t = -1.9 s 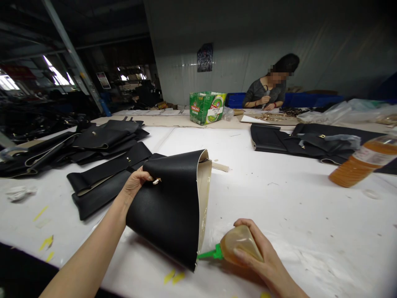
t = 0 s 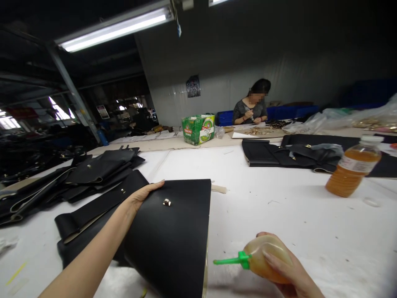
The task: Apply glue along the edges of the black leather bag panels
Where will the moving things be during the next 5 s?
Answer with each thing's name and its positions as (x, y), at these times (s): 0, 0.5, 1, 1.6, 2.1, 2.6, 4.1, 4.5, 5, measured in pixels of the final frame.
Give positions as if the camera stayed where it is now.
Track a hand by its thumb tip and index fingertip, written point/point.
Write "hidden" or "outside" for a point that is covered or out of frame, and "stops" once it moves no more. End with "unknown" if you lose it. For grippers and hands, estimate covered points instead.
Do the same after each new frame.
black leather bag with gold clasp: (171, 236) (178, 213) (173, 219) (171, 224) (172, 225) (171, 226) (170, 229) (170, 232) (171, 235)
glue squeeze bottle with green nozzle: (265, 257) (282, 252) (298, 248) (245, 217) (248, 216) (250, 217) (249, 225) (250, 230) (251, 235)
left hand: (164, 183)/(168, 187) (175, 168)/(175, 164) (147, 213)/(149, 192) (141, 231)/(146, 211) (142, 226)/(147, 209) (142, 226)/(147, 208) (140, 227)/(147, 207) (138, 230)/(144, 210) (138, 233)/(144, 213)

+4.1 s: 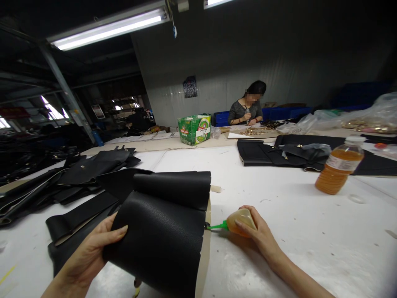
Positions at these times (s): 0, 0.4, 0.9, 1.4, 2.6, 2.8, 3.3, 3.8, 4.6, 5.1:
black leather bag with gold clasp: (163, 228) (161, 230) (162, 234) (162, 235) (162, 239) (164, 237) (163, 237) (163, 237) (161, 249) (160, 253)
glue squeeze bottle with green nozzle: (240, 223) (241, 227) (241, 232) (240, 225) (242, 232) (244, 239) (240, 230) (240, 233) (243, 266) (244, 258)
left hand: (132, 226)/(139, 206) (130, 229)/(137, 210) (129, 232)/(136, 212) (128, 234)/(134, 214) (123, 238)/(130, 215) (124, 237)/(131, 215) (124, 236)/(131, 216) (124, 237)/(131, 216) (122, 254)/(127, 234) (123, 258)/(127, 238)
right hand: (237, 218)/(241, 210) (238, 223)/(242, 214) (238, 226)/(240, 216) (236, 226)/(240, 214) (239, 234)/(241, 220) (239, 235)/(241, 221) (237, 228)/(239, 215) (236, 229)/(238, 216) (239, 257)/(241, 240) (241, 262)/(244, 244)

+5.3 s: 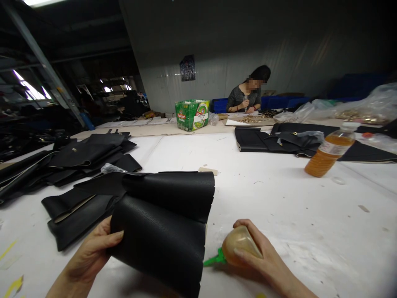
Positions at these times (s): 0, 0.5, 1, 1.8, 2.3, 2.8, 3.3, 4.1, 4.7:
black leather bag with gold clasp: (163, 225) (163, 226) (165, 224) (174, 229) (144, 241) (144, 255) (143, 259) (148, 253) (150, 250)
glue squeeze bottle with green nozzle: (239, 247) (242, 234) (242, 220) (249, 234) (247, 236) (242, 256) (243, 274) (238, 258) (237, 226)
left hand: (126, 229)/(129, 212) (128, 231)/(131, 215) (131, 229)/(135, 213) (150, 197)/(154, 189) (98, 239)/(96, 219) (101, 260)/(98, 237) (99, 262)/(98, 237) (106, 258)/(107, 227) (120, 234)/(124, 231)
right hand: (236, 237)/(237, 223) (238, 234)/(241, 219) (238, 219)/(243, 208) (248, 231)/(248, 219) (244, 234)/(246, 220) (239, 257)/(240, 237) (239, 264)/(238, 242) (234, 247)/(235, 228) (233, 230)/(237, 215)

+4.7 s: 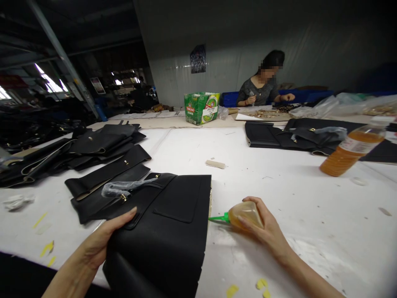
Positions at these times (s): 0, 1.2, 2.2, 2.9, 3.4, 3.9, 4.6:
black leather bag with gold clasp: (160, 229) (157, 189) (160, 191) stops
glue squeeze bottle with green nozzle: (244, 216) (230, 183) (223, 191) (222, 193) (221, 181) (218, 185) (218, 172)
left hand: (134, 213)/(137, 210) (140, 200)/(142, 191) (140, 200)/(143, 195) stops
right hand: (240, 219)/(244, 206) (230, 179)/(234, 176) (220, 185)/(223, 179) (219, 186)/(221, 180) (219, 182)/(222, 175) (216, 181)/(218, 174) (216, 171)/(219, 166)

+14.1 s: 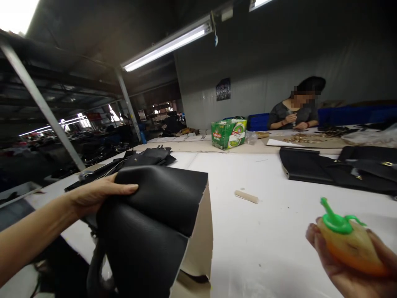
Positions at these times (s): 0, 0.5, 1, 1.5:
glue squeeze bottle with green nozzle: (350, 244) (315, 254) (275, 224) (291, 227)
black leather bag with gold clasp: (155, 230) (178, 236) (183, 219) (200, 204)
left hand: (135, 185)/(142, 178) (178, 189)/(180, 184) (176, 176)/(181, 170) (201, 171)/(204, 165)
right hand: (358, 227)/(339, 218) (317, 245)/(306, 234) (273, 217)/(271, 209) (290, 221)/(288, 214)

